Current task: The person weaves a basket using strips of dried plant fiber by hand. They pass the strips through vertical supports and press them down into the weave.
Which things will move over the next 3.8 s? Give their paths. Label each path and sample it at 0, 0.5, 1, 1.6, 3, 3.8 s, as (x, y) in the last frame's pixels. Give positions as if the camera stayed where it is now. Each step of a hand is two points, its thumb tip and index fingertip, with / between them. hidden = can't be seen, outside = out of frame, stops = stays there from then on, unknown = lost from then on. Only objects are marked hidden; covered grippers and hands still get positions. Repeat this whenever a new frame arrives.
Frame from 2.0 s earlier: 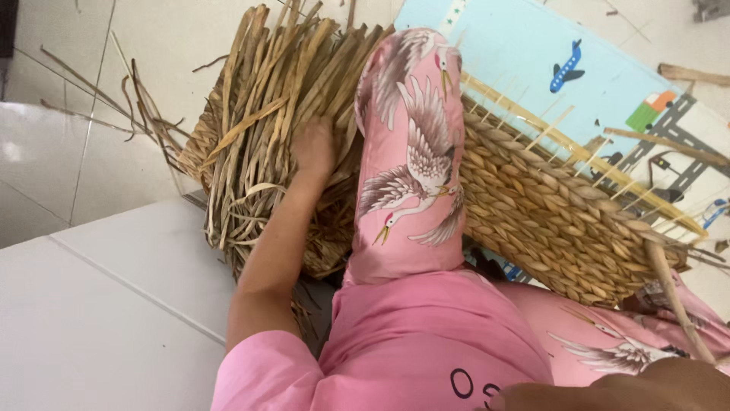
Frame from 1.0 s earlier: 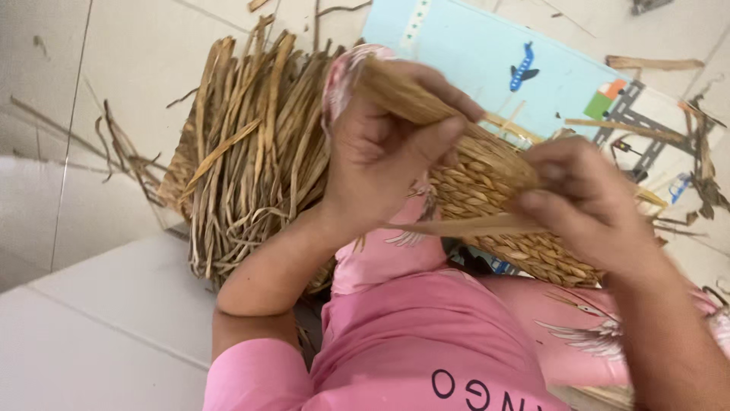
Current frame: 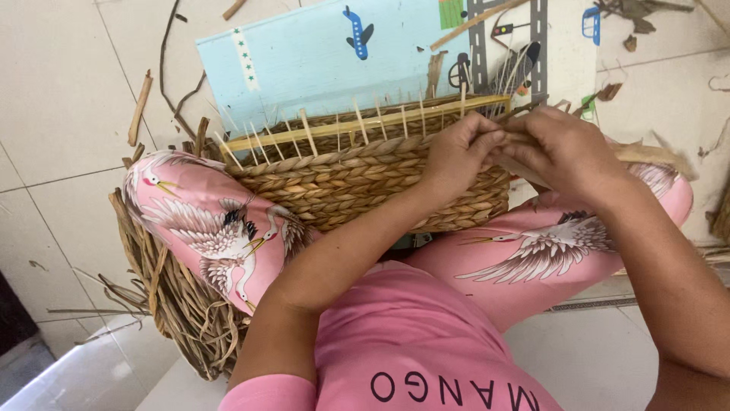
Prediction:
thin dark-tipped fiber strip: (525, 171) (536, 175) (528, 172) (567, 62) (484, 94) (533, 110)
left hand: (502, 136)/(501, 136) (473, 144)/(473, 137) (476, 127)/(475, 117) (489, 128)/(481, 123) (481, 138)/(488, 135) (482, 137)/(495, 128)
right hand: (514, 150)/(513, 132) (501, 137)/(500, 127) (501, 151)/(506, 135) (497, 132)/(514, 120) (508, 119)/(505, 118) (536, 118)/(534, 108)

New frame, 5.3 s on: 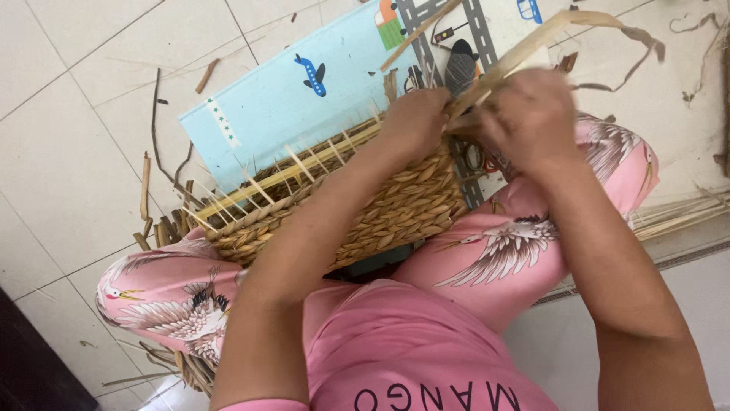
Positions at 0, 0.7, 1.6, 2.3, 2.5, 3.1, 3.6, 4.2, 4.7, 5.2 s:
woven rectangular basket: (348, 196) (360, 190) (330, 187) (325, 199) (329, 195) (337, 182) (334, 180) (324, 180) (307, 197) (330, 179)
long wide dried fiber strip: (547, 32) (458, 124) (410, 187) (413, 255) (367, 191) (350, 168) (385, 179) (382, 186) (371, 191) (370, 193)
thin dark-tipped fiber strip: (468, 131) (337, 265) (371, 267) (385, 301) (375, 283) (372, 313) (370, 315) (369, 311) (362, 319) (374, 318)
left hand: (444, 116)/(441, 114) (253, 247)/(254, 236) (263, 240)/(260, 232) (263, 251)/(263, 235) (273, 250)/(272, 236) (269, 242)/(266, 232) (270, 247)/(263, 240) (273, 239)/(270, 236) (271, 242)/(263, 239) (281, 226)/(277, 221)
right hand: (481, 107)/(493, 95) (432, 82)/(442, 44) (423, 62)/(422, 22) (305, 265)/(282, 261) (285, 267)/(267, 263) (299, 255)/(296, 248) (291, 230)/(287, 216) (289, 230)/(270, 218) (303, 237)/(287, 229) (316, 284)/(316, 252)

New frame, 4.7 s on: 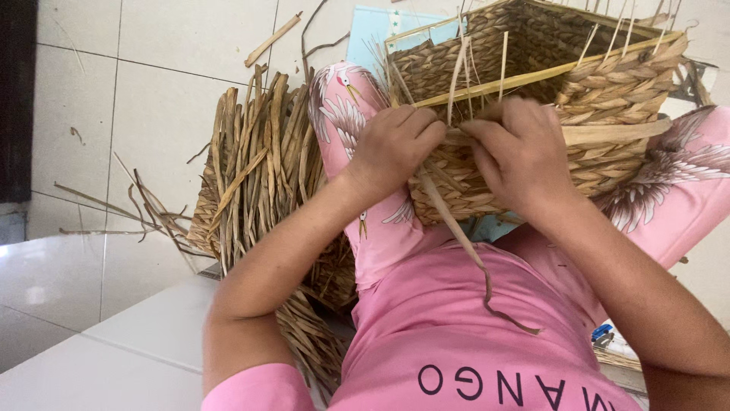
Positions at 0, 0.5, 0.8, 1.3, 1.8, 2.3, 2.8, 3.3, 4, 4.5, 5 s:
long wide dried fiber strip: (587, 134) (556, 145) (621, 140) (596, 154) (555, 69) (500, 188) (503, 186) (517, 109) (570, 84) (627, 158) (593, 146)
thin dark-tipped fiber strip: (468, 247) (467, 256) (468, 106) (554, 74) (543, 112) (603, 64) (496, 133) (509, 148) (517, 218) (488, 189) (471, 154)
left hand: (432, 138)/(436, 128) (443, 133)/(444, 127) (440, 131)/(443, 127) (442, 141)/(436, 130) (441, 128)/(436, 118) (440, 128)/(438, 128) (437, 120)/(435, 103) (460, 132)/(457, 122) (458, 123)/(452, 116) (461, 117)/(453, 116) (464, 111)/(459, 95)
right hand: (471, 148)/(466, 132) (441, 196)/(454, 172) (504, 135)/(498, 117) (471, 145)/(462, 132) (445, 175)/(440, 170) (462, 124)/(466, 109) (503, 137)/(516, 125) (527, 111)/(575, 87) (472, 153)/(469, 145) (510, 142)/(519, 129) (481, 170)/(492, 148)

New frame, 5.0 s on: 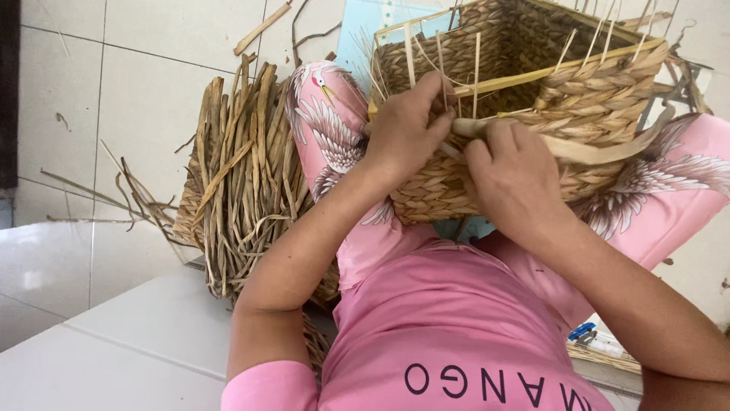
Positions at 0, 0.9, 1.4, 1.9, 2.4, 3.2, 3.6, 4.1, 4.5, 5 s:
woven rectangular basket: (513, 108) (517, 105) (511, 109) (507, 107) (503, 103) (501, 106) (499, 108) (499, 109) (499, 104) (512, 108)
long wide dried fiber strip: (576, 151) (562, 133) (623, 145) (523, 220) (529, 219) (538, 223) (541, 224) (542, 222) (544, 218) (552, 219)
thin dark-tipped fiber strip: (456, 154) (458, 166) (616, 59) (529, 101) (379, 176) (441, 127) (434, 116) (435, 90) (460, 78) (496, 61)
left hand: (450, 110)/(446, 94) (449, 112)/(443, 99) (463, 122)/(456, 117) (452, 132)/(455, 120) (450, 137)/(427, 133) (440, 137)/(432, 115) (431, 140)/(416, 123) (439, 130)/(419, 120) (444, 129)/(432, 124) (450, 125)/(454, 119)
right hand: (466, 171)/(477, 150) (478, 187)/(477, 161) (499, 118)/(506, 109) (477, 154)/(489, 120) (455, 130)/(449, 116) (464, 75)/(450, 59) (440, 114)/(434, 117) (443, 83)/(426, 75) unknown

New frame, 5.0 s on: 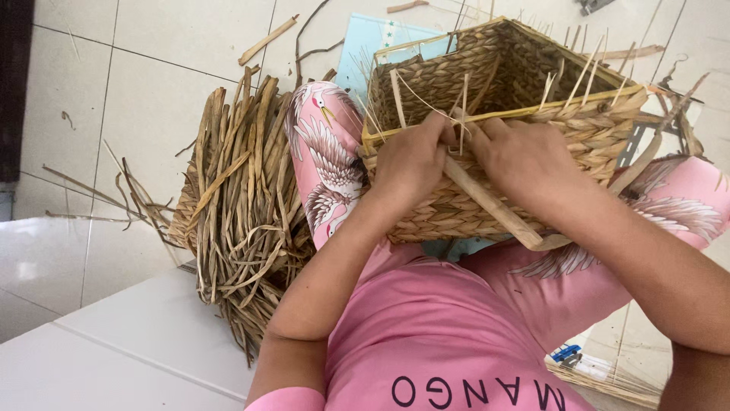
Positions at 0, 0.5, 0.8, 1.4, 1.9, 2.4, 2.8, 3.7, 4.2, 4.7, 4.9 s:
long wide dried fiber strip: (534, 241) (533, 245) (541, 246) (554, 230) (581, 226) (581, 221) (477, 145) (480, 96) (521, 125) (363, 57) (393, 102)
thin dark-tipped fiber strip: (485, 86) (455, 92) (457, 100) hidden hidden hidden (422, 190) stops
left hand: (440, 144)/(443, 138) (438, 146)/(442, 138) (451, 149)/(448, 138) (475, 116)/(463, 112) (468, 131)/(457, 121) (453, 148)/(464, 120) (457, 157)/(466, 128) (372, 49)/(366, 15) (446, 110)/(431, 103) (345, 22)/(325, 3) (380, 33)/outside
right hand: (492, 155)/(488, 139) (463, 162)/(482, 147) (492, 149)/(502, 142) (498, 140)/(520, 142) (446, 185)/(452, 191) (455, 196)/(471, 183) (492, 147)/(518, 135) (459, 177)/(461, 166) (459, 186)/(458, 175) (458, 183)/(447, 160) (462, 167)/(456, 146)

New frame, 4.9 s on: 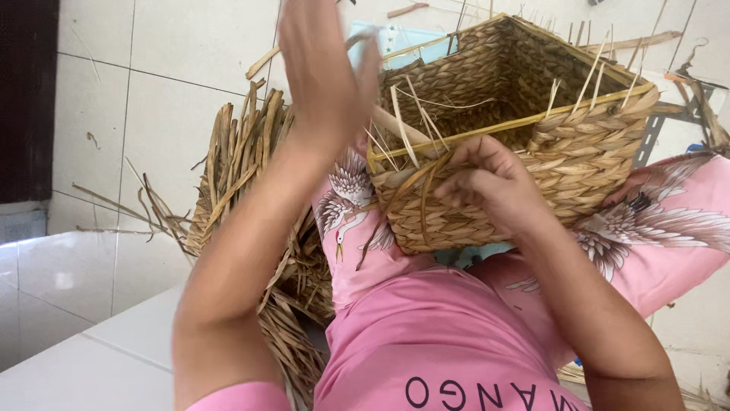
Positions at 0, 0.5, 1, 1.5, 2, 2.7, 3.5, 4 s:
woven rectangular basket: (508, 135) (519, 137) (526, 141) (524, 143) (522, 143) (525, 143) (565, 177) (518, 154)
long wide dried fiber strip: (388, 120) (360, 106) (360, 104) (343, 111) (412, 184) (441, 162) (355, 197) (295, 221)
thin dark-tipped fiber strip: (422, 200) (422, 200) (449, 184) (436, 203) (428, 188) (433, 190) (436, 198) (437, 205)
left hand: (372, 53)/(351, 8) (430, 170)/(428, 164) (433, 147)/(432, 140) (451, 145)/(451, 132) (443, 145)/(444, 138) (440, 170)/(418, 159) (676, 138)/(691, 110) (280, 252)/(286, 216)
right hand: (462, 180)/(455, 160) (466, 168)/(464, 143) (463, 161)/(459, 133) (465, 148)/(459, 126) (467, 152)/(458, 125) (470, 148)/(461, 123) (467, 145)/(460, 124) (468, 169)/(464, 146)

